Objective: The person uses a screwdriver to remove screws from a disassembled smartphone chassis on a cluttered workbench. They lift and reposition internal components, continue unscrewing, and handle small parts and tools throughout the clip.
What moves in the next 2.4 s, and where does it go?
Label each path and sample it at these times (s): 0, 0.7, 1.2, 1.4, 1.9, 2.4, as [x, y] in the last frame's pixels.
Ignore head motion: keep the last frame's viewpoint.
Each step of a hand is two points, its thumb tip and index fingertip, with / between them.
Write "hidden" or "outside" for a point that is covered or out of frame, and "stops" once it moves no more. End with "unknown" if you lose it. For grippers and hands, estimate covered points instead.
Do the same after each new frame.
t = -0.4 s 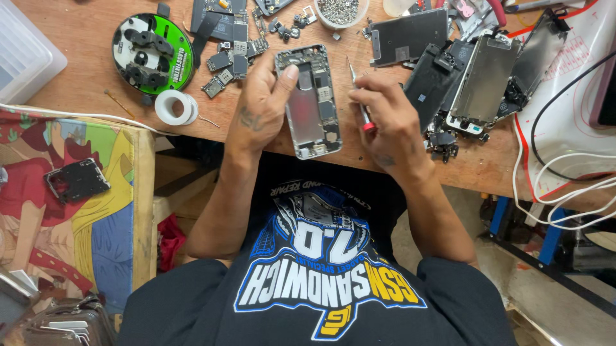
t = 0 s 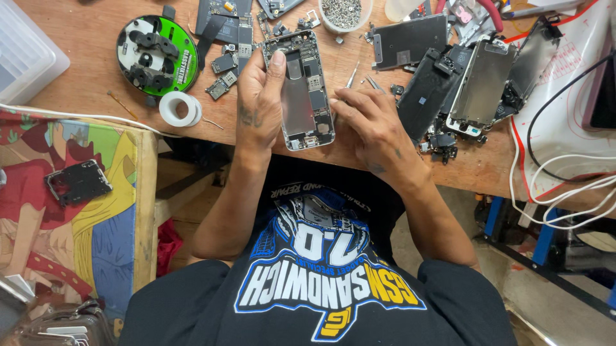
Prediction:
open smartphone chassis: [301, 90] [312, 91] [315, 93] stops
red-capped precision screwdriver: [347, 87] [341, 58] [341, 58] [341, 58] [341, 58] hidden
black phone panel: [426, 91] [405, 108] [426, 112] [430, 114] [430, 100] [413, 102]
dark gray display backplate: [409, 42] [409, 42] [426, 51] [428, 53] [426, 52] [421, 52]
white-framed phone screen assembly: [481, 86] [481, 86] [510, 91] [513, 95] [511, 98] [489, 97]
black-framed phone screen assembly: [531, 61] [531, 61] [534, 73] [536, 74] [534, 72] [517, 81]
left hand: [280, 53]/[296, 51] [291, 55]/[300, 50] [298, 57]/[303, 54] [298, 58]/[305, 56] [297, 56]/[302, 52] [319, 60]/[314, 53]
right hand: [352, 127]/[336, 102] [404, 74]/[407, 51] [425, 72]/[435, 61] [420, 68]/[446, 65] [426, 64]/[454, 29] [403, 69]/[416, 50]

